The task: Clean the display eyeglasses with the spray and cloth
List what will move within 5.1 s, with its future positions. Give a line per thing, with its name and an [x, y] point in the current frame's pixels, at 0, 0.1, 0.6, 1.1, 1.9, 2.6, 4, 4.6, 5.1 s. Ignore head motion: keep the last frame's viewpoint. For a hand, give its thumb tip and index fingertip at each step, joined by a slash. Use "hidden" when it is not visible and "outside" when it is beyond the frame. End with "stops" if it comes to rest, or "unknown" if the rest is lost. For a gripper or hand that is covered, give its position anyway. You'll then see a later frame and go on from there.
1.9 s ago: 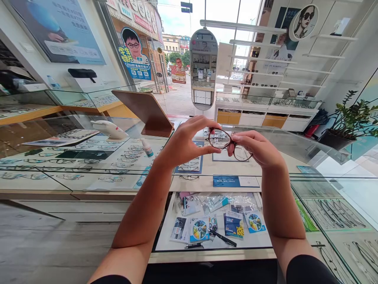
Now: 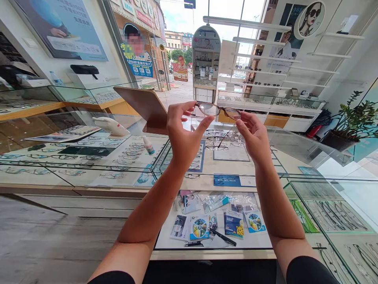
left hand: [213, 115]/[197, 104] [215, 115]/[198, 103] [214, 118]/[199, 103] [211, 118]/[201, 104] [211, 119]/[200, 108] [214, 118]/[197, 101] [214, 119]/[195, 101] [214, 119]/[194, 100] [218, 125]/[197, 103]
right hand: [236, 121]/[236, 114] [235, 121]/[235, 114] [234, 122]/[234, 113] [237, 121]/[241, 111] [234, 123]/[242, 114] [234, 125]/[243, 105] stops

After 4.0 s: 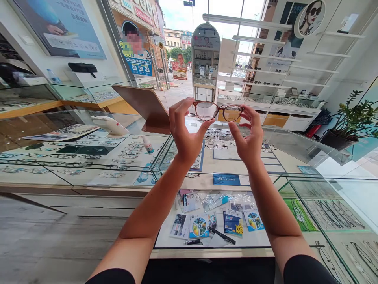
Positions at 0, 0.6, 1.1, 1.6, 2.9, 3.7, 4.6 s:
left hand: [213, 118]/[194, 99] [213, 118]/[193, 98] [217, 123]/[195, 101] [215, 123]/[193, 101] [220, 126]/[197, 106] [220, 125]/[202, 106] [212, 123]/[198, 102]
right hand: [231, 124]/[240, 104] [231, 124]/[241, 103] [231, 124]/[241, 104] [232, 124]/[244, 104] [251, 115]/[247, 113] [250, 115]/[249, 117] [237, 122]/[238, 122]

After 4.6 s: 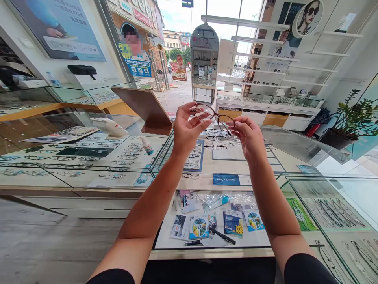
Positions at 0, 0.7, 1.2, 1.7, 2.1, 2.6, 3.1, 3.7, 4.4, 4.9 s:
brown round-frame eyeglasses: [215, 118] [220, 132] [218, 117] [215, 127] [238, 136] [243, 147] [240, 149] [237, 153] stops
thin metal-frame eyeglasses: hidden hidden hidden hidden hidden [233, 132] [233, 132] [232, 132] [228, 123] [211, 144]
left hand: [210, 124]/[196, 103] [217, 137]/[214, 110] [223, 125]/[218, 128] [217, 126]/[213, 128] [235, 137]/[232, 140] [240, 147]/[238, 148] [240, 147]/[238, 146] [238, 141]/[237, 143] [229, 125]/[225, 128] [211, 138]/[210, 141]
right hand: [235, 123]/[236, 122] [221, 133]/[220, 135] [223, 126]/[219, 125] [235, 133]/[234, 136] [248, 156]/[254, 165] [248, 155]/[255, 163] [248, 155]/[256, 163] [249, 154]/[255, 163] [249, 155]/[258, 162] [213, 144]/[213, 151]

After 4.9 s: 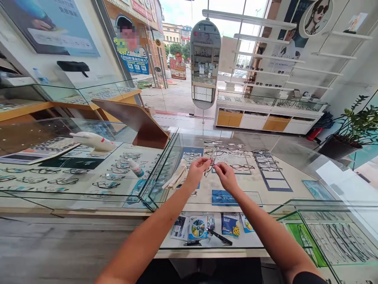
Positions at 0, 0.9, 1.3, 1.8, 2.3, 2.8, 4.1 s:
thin metal-frame eyeglasses: [211, 164] [215, 168] [220, 166] [226, 160] [222, 161] [218, 160] [221, 169]
left hand: [213, 160]/[210, 160] [215, 167]/[212, 165] [216, 166]/[212, 164] [218, 168]/[216, 166] [219, 168]/[216, 166] [212, 160]/[209, 158] [150, 156]/[134, 151]
right hand: [214, 165]/[214, 170] [217, 169]/[216, 173] [229, 162]/[226, 160] [235, 156]/[237, 151] [222, 166]/[225, 153] [226, 170]/[222, 159] [221, 171]/[219, 163]

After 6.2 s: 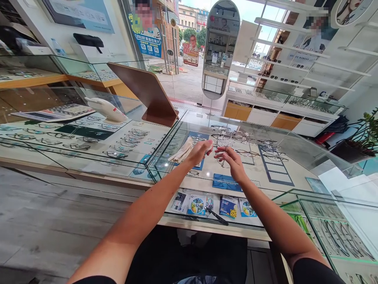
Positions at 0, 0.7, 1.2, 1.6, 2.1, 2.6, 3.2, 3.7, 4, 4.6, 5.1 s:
thin metal-frame eyeglasses: [220, 155] [223, 154] [221, 158] [222, 158] [222, 155] [223, 155] [218, 157] [215, 158] [215, 159] [217, 147] [233, 105]
small white spray bottle: [209, 148] [185, 133] [159, 130] [154, 131] stops
beige cleaning cloth: [182, 151] [182, 151] [182, 151] [182, 151] [189, 143] [194, 146] [206, 145] [206, 142] [207, 144] [220, 140] [237, 81]
left hand: [214, 140]/[210, 153] [192, 129]/[189, 133] [164, 134]/[161, 129] [161, 135]/[152, 128] [192, 144]/[191, 136] [194, 134]/[194, 133] [213, 138]/[209, 137] [215, 139]/[209, 135] [214, 142]/[203, 132] [219, 135]/[218, 145] [236, 95]/[234, 100]
right hand: [223, 153]/[217, 150] [226, 151]/[221, 148] [222, 155]/[218, 152] [222, 155]/[218, 152] [223, 154]/[219, 151] [223, 153]/[220, 151] [220, 154]/[214, 153] [218, 155]/[211, 155] [217, 156]/[212, 158] [217, 150]/[210, 154] [235, 100]/[225, 116]

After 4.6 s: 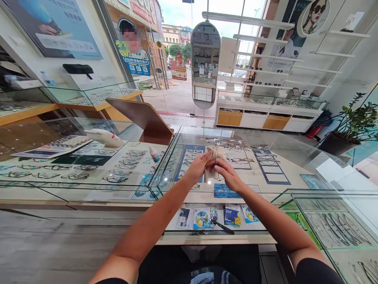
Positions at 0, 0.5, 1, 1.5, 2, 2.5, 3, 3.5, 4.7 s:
thin metal-frame eyeglasses: [213, 162] [222, 126] [223, 113] [221, 112] [221, 115] [222, 115] [223, 112] [221, 113] [226, 104]
beige cleaning cloth: [215, 157] [223, 108] [221, 98] [217, 105] [218, 103] [218, 106] [220, 102] [218, 103] [222, 118]
left hand: [214, 151]/[214, 159] [223, 119]/[222, 120] [226, 107]/[222, 114] [226, 113]/[220, 115] [219, 105]/[217, 115] [226, 109]/[218, 116] [224, 112]/[222, 110] [223, 106]/[217, 114] [228, 113]/[227, 124]
right hand: [214, 165]/[208, 169] [223, 122]/[216, 135] [224, 111]/[219, 124] [222, 114]/[221, 128] [223, 116]/[220, 128] [224, 117]/[223, 129] [225, 113]/[222, 125] [222, 115]/[221, 128] [228, 105]/[219, 110]

